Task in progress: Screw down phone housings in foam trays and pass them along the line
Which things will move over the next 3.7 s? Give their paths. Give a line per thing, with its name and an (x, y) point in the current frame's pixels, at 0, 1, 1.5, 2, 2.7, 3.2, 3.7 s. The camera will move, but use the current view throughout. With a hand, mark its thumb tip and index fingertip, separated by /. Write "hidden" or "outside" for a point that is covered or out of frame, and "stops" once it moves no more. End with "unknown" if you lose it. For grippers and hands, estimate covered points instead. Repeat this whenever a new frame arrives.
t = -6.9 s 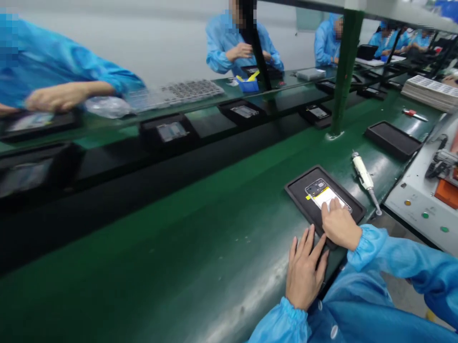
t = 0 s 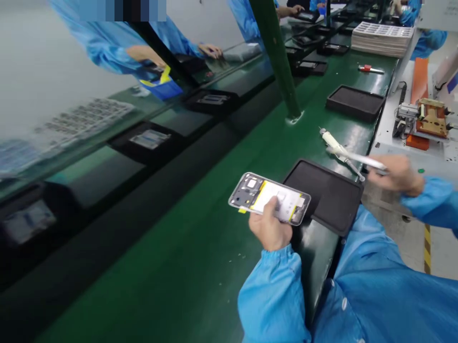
phone with yellow tab: (270, 199) (315, 190) stops
phone with yellow tab: hidden (436, 115) (417, 120) (419, 121) (435, 115) hidden hidden
left hand: (276, 196)/(266, 193) (318, 199)/(306, 184) (303, 197)/(294, 190) (303, 197)/(295, 188) (299, 198)/(297, 189) (299, 202)/(297, 189) (296, 215)/(288, 203)

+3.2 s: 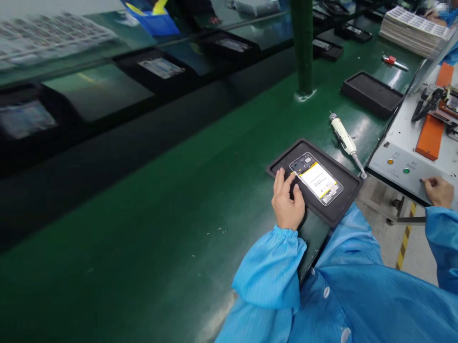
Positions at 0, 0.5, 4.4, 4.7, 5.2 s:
white electric screwdriver: (343, 135) (344, 138) hidden (381, 151) (346, 138)
left hand: (294, 188)/(295, 174) (289, 201)/(282, 186) (311, 183)/(308, 170) (315, 203)/(314, 190) (300, 204)/(301, 190)
right hand: (421, 176)/(422, 183) (345, 133)/(333, 130) unknown

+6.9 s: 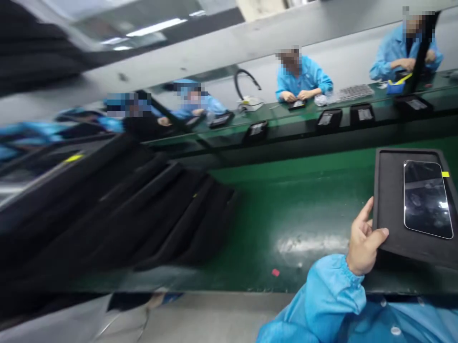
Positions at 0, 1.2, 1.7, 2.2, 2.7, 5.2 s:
black foam tray: (415, 205) (233, 230) (236, 232) (232, 236) (231, 221) hidden
phone with yellow tab: (427, 198) (240, 222) (241, 226) (241, 226) (252, 212) hidden
left hand: (392, 232)/(373, 200) (205, 257)/(205, 251) (190, 274)/(180, 277) (200, 284)/(210, 281) (248, 230)/(236, 221) (413, 153)/(408, 147)
right hand: (455, 239)/(449, 215) (299, 266)/(309, 240) (276, 270)/(283, 237) (254, 257)/(256, 252) (272, 251)/(273, 245) (429, 231)/(426, 229)

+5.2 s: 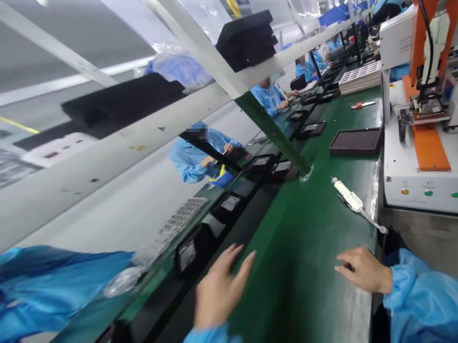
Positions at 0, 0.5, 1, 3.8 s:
black foam tray: (282, 170) (278, 165) (290, 197) (342, 284)
phone with yellow tab: (282, 166) (279, 161) (287, 189) (350, 269)
left hand: (265, 238)/(260, 233) (299, 174)/(295, 172) (291, 222)/(291, 220) (299, 329)/(295, 313)

